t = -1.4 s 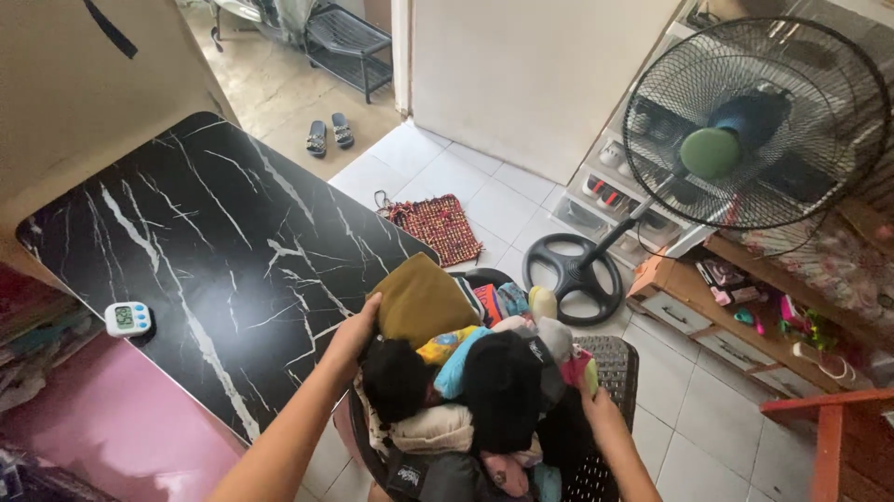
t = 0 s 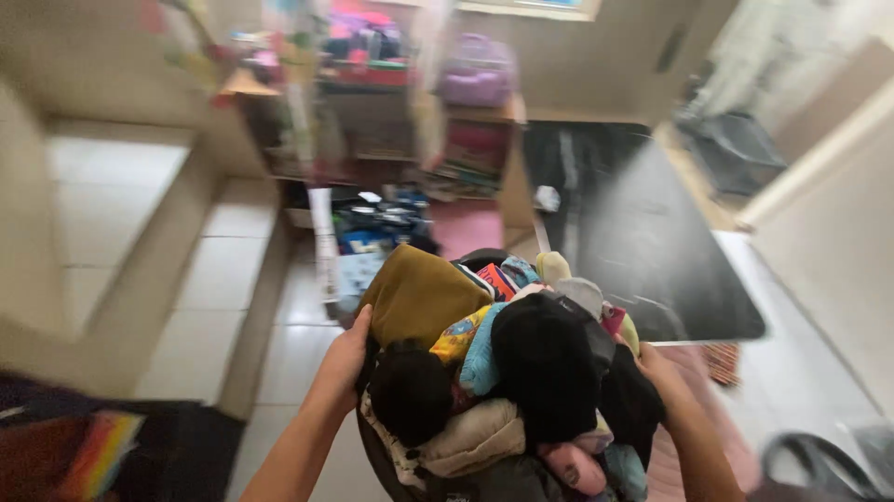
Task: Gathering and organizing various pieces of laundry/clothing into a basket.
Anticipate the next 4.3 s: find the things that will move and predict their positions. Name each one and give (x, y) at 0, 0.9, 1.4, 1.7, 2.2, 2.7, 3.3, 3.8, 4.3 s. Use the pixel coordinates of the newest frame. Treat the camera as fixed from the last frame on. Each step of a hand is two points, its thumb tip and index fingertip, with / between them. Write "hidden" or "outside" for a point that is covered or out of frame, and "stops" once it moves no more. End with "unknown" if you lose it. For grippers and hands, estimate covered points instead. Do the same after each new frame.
black basket full of clothes: (503, 383) (247, 277) (170, 190) (129, 155) (92, 129) (90, 107) (101, 101) (25, 59) hidden
left hand: (365, 308)/(393, 320) (46, 270)/(100, 277) outside/(37, 177) outside/(1, 148) outside outside outside outside (327, 115)/(331, 106)
right hand: (618, 343)/(618, 350) (349, 203)/(369, 205) (269, 127)/(287, 128) (226, 94)/(258, 112) (182, 79)/(209, 93) (168, 53)/(198, 72) (180, 44)/(208, 61) (189, 102)/(195, 108) (396, 218)/(401, 217)

